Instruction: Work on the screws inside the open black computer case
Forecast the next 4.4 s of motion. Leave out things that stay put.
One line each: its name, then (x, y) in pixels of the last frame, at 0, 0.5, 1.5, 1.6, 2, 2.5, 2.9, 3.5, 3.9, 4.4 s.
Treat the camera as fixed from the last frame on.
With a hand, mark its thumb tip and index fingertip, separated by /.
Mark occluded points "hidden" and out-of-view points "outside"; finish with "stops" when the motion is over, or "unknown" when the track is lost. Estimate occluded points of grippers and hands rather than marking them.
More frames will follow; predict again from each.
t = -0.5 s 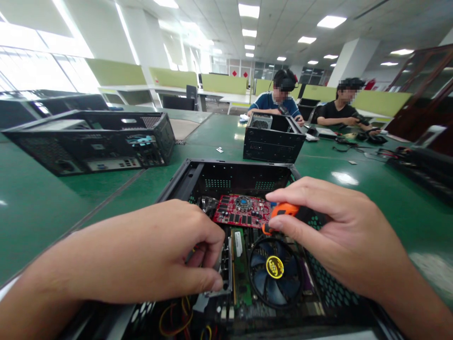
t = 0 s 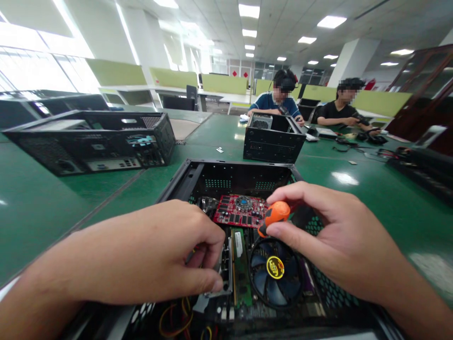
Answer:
orange and black screwdriver: (272, 219) (282, 229) (274, 258) (275, 258) (275, 258) (278, 254) (319, 200) (308, 206) (306, 207) (316, 211)
right hand: (270, 216)/(262, 219) (279, 228)/(257, 213) (270, 258)/(250, 247) (271, 259)/(250, 248) (274, 260)/(249, 246) (276, 253)/(248, 233) (321, 194)/(305, 192) (312, 200)/(296, 200) (309, 201)/(294, 203) (317, 208)/(297, 195)

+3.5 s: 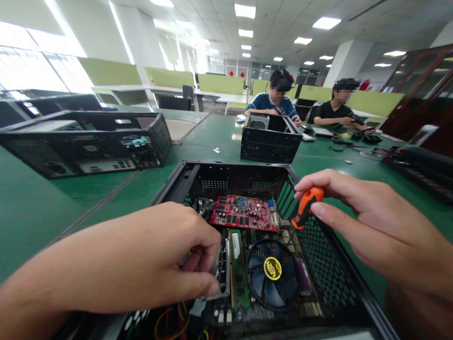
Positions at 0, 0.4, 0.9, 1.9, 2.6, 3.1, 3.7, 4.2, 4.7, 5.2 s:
orange and black screwdriver: (304, 208) (303, 209) (312, 212) (273, 212) (274, 216) (278, 227) (272, 264) (268, 238) (270, 213) (269, 216)
right hand: (309, 201)/(293, 202) (305, 203)/(290, 205) (313, 209)/(294, 196) (281, 210)/(260, 201) (276, 211)/(262, 211) (283, 232)/(260, 225) (269, 269)/(246, 260) (270, 235)/(243, 222) (276, 211)/(254, 204) (271, 213)/(248, 200)

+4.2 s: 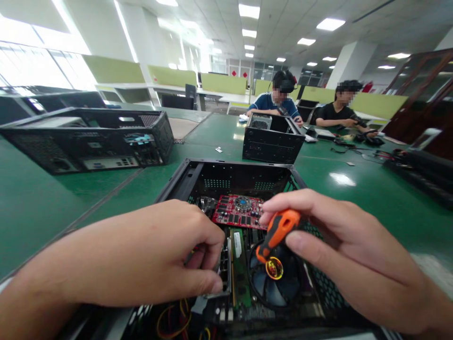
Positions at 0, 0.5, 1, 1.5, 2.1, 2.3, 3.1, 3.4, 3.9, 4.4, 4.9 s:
orange and black screwdriver: (275, 236) (275, 212) (275, 214) (278, 254) (276, 261) (276, 261) (275, 258) (279, 250) (278, 212) (277, 213) (275, 216)
right hand: (277, 233)/(250, 220) (282, 210)/(260, 202) (277, 212)/(254, 198) (272, 258)/(245, 244) (270, 268)/(243, 251) (269, 267)/(243, 253) (274, 259)/(240, 239) (276, 250)/(251, 231) (283, 210)/(262, 197) (281, 210)/(260, 200) (279, 212)/(258, 206)

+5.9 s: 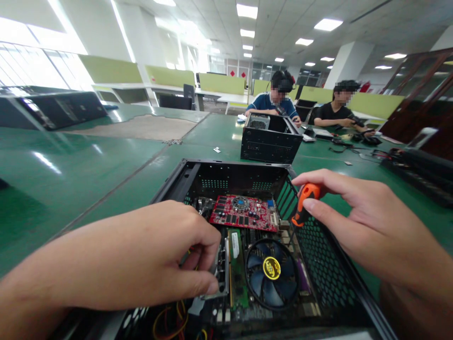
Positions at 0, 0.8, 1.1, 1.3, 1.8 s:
orange and black screwdriver: (304, 205) (306, 208) (310, 210) (305, 204) (276, 212)
right hand: (306, 196)/(286, 192) (299, 203)/(298, 215) (312, 208)/(291, 194) (303, 204)/(295, 194) (280, 211)/(264, 204)

